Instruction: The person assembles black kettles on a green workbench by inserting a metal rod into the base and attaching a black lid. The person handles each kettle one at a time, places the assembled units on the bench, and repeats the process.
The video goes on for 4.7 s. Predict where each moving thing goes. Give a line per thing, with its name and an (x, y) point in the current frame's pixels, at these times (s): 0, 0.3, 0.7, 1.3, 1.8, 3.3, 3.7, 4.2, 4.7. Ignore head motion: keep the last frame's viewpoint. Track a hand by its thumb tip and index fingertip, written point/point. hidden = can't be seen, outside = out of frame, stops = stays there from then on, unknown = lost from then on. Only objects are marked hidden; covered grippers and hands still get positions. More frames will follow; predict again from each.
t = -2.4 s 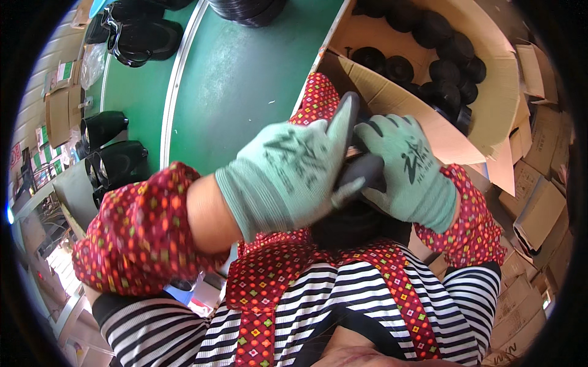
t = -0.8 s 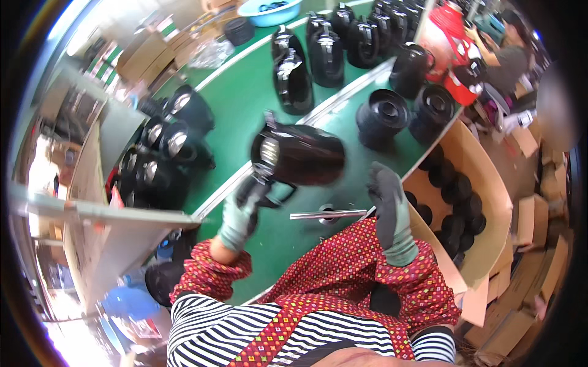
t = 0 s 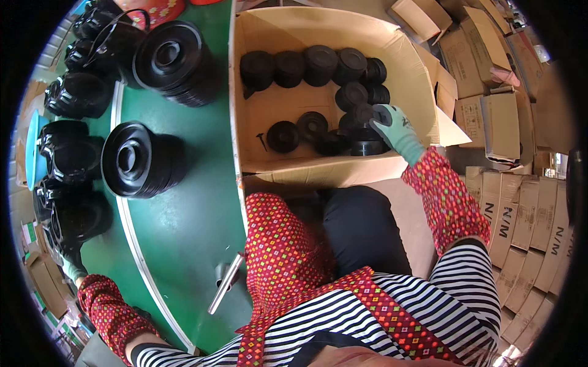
black kettle: (81, 218) (93, 202) stops
black kettle: hidden hidden hidden hidden hidden (94, 279) (92, 265) (95, 304) (281, 321)
stack of black round lids: (360, 124) (360, 124) (360, 124) (355, 132) (360, 122) (233, 197) (237, 205) (231, 203) (231, 203)
left hand: (57, 238)/(59, 241) (66, 259)/(61, 265) (323, 117)/(321, 113) (335, 127)/(331, 128) (348, 119)/(351, 119) (92, 255)/(84, 278) (88, 258)/(86, 257) (120, 312)/(104, 314) (245, 362)/outside
right hand: (369, 126)/(373, 107) (373, 142)/(369, 121) (379, 108)/(379, 94) (365, 130)/(371, 120) (378, 116)/(374, 110) (240, 152)/(230, 142) (248, 200)/(242, 147) (213, 249)/(182, 184) (317, 317)/(282, 293)

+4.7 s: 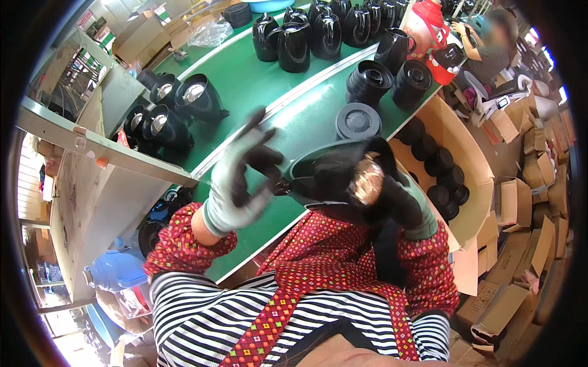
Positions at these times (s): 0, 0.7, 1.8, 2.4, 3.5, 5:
black kettle: (340, 179) (296, 189) (376, 206) (378, 222) (392, 211) (384, 239)
metal T-handle wrench: (331, 161) (331, 161) (331, 161) (331, 161) (331, 161) (317, 166)
black round lid: (358, 121) (356, 122) (418, 218) (416, 235) (433, 231) (395, 214)
left hand: (277, 174)/(272, 132) (310, 210)/(312, 181) (344, 201)/(345, 172) (343, 214)/(344, 174) (342, 194)/(350, 171) (300, 176)/(312, 158)
right hand: (384, 177)/(364, 163) (341, 144)/(347, 107) (419, 211)/(407, 186) (423, 211)/(398, 198) (428, 231)/(428, 193) (395, 202)/(383, 194)

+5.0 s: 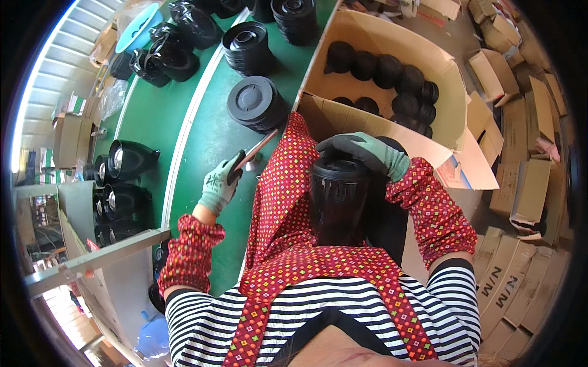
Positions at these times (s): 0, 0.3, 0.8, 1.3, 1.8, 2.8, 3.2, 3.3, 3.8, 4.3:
black kettle: (338, 202) (336, 194) (326, 180) (316, 166) hidden hidden (336, 198) (331, 196) (330, 188) (332, 172)
metal T-handle wrench: (252, 156) (279, 141) (302, 137) (330, 133) hidden hidden (331, 149) (334, 150) (325, 140) (239, 187)
black round lid: (340, 167) (334, 170) hidden hidden hidden hidden (328, 186) (327, 182) (327, 168) (352, 149)
left hand: (240, 176)/(240, 153) (253, 172)/(259, 151) (345, 189)/(363, 158) (369, 220)/(380, 191) (374, 154)/(364, 112) (344, 185)/(350, 121) (299, 173)/(310, 143) (301, 170)/(311, 149) (296, 151)/(290, 142) (235, 207)/(223, 193)
right hand: (333, 153)/(319, 151) (332, 150)/(317, 123) (327, 140)/(314, 134) (326, 160)/(312, 141) (345, 169)/(331, 137) (327, 169)/(320, 138) (329, 180)/(336, 146) (329, 177)/(346, 150) (350, 167)/(353, 116) (354, 153)/(353, 130)

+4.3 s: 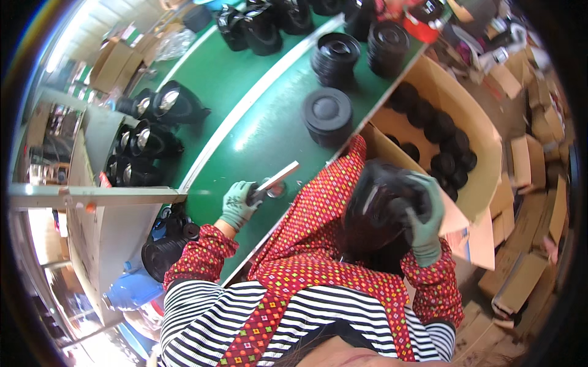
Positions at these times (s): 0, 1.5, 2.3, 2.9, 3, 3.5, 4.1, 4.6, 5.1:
black kettle: (379, 209) (244, 47) stops
black kettle: (179, 104) (175, 104) (336, 184) (262, 193) (262, 192) (302, 196) (333, 220) (351, 233) (348, 224)
metal T-handle wrench: (275, 182) (247, 193) (247, 193) (247, 193) (247, 193) (247, 193) hidden hidden hidden
black round lid: hidden (324, 109) (324, 109) (323, 108) (324, 109) (344, 189) (388, 226) (406, 245) (406, 239)
left hand: (262, 198)/(256, 181) (191, 106)/(173, 102) (264, 181)/(254, 133) (258, 185)/(281, 167) (260, 183)/(282, 168) (294, 187)/(310, 180) (301, 192)/(291, 151) (318, 209)/(313, 154) (315, 215)/(323, 171)
right hand: (402, 200)/(408, 179) (312, 155)/(305, 143) (382, 187)/(365, 169) (311, 130)/(316, 88) (315, 129)/(317, 89) (340, 221)/(353, 152) (393, 194)/(372, 180) (417, 211)/(378, 186) (393, 263)/(410, 193)

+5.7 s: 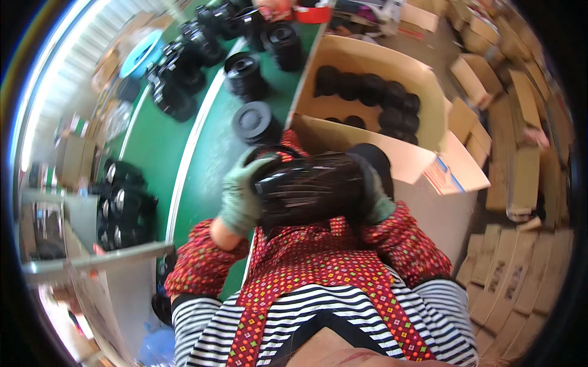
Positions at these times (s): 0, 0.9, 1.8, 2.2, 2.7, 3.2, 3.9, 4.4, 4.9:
black kettle: (308, 189) (321, 202) (299, 148) (317, 148) (312, 158) (315, 164) (317, 144) (328, 138) (311, 138)
metal T-handle wrench: hidden (239, 178) (311, 135) (305, 141) (310, 147) (316, 141) (319, 129) (312, 128) (297, 121)
black round lid: (361, 186) (316, 175) (299, 143) (315, 142) (309, 151) (312, 155) (319, 140) (317, 137) (309, 132)
left hand: (279, 186)/(275, 158) (233, 204)/(226, 179) (364, 183)/(367, 157) (297, 132)/(307, 133) (299, 161)/(309, 132) (311, 151)/(322, 132) (311, 153)/(318, 130) (335, 169)/(345, 173) (272, 138)/(282, 123)
right hand: (351, 161)/(333, 153) (306, 161)/(306, 146) (306, 157)/(297, 147) (321, 173)/(312, 149) (320, 167)/(315, 136) (330, 156)/(327, 132) (290, 148)/(275, 147) (316, 162)/(306, 153) (299, 130)/(301, 123)

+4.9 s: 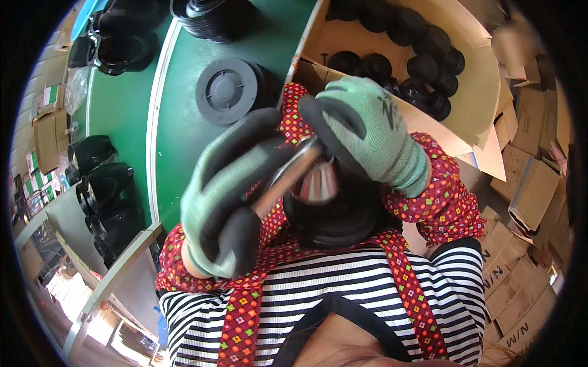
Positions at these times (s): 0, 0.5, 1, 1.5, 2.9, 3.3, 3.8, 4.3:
black kettle: (333, 218) (328, 241) (250, 199) (99, 99) (106, 64) stops
black kettle: (90, 153) (90, 153) (90, 153) (90, 153) (177, 160) (255, 232) (222, 207) (238, 209)
metal T-handle wrench: (308, 167) (215, 180) (180, 205) stops
black round lid: (331, 200) (324, 214) hidden hidden hidden hidden hidden hidden
black round lid: hidden hidden hidden (222, 95) (222, 95) (222, 95) (234, 83) (247, 229)
left hand: (255, 215)/(273, 162) (184, 211)/(193, 195) (243, 264)/(195, 223) (104, 107)/(106, 106) (189, 232)/(167, 219) (217, 245)/(204, 195) (216, 234)/(218, 201) (239, 205)/(249, 185)
right hand: (307, 132)/(312, 112) (340, 240)/(330, 190) (307, 95)/(264, 98) (268, 170)/(262, 136) (151, 200)/(168, 159) (292, 252)/(271, 208) (231, 118)/(205, 71) (253, 260)/(224, 175)

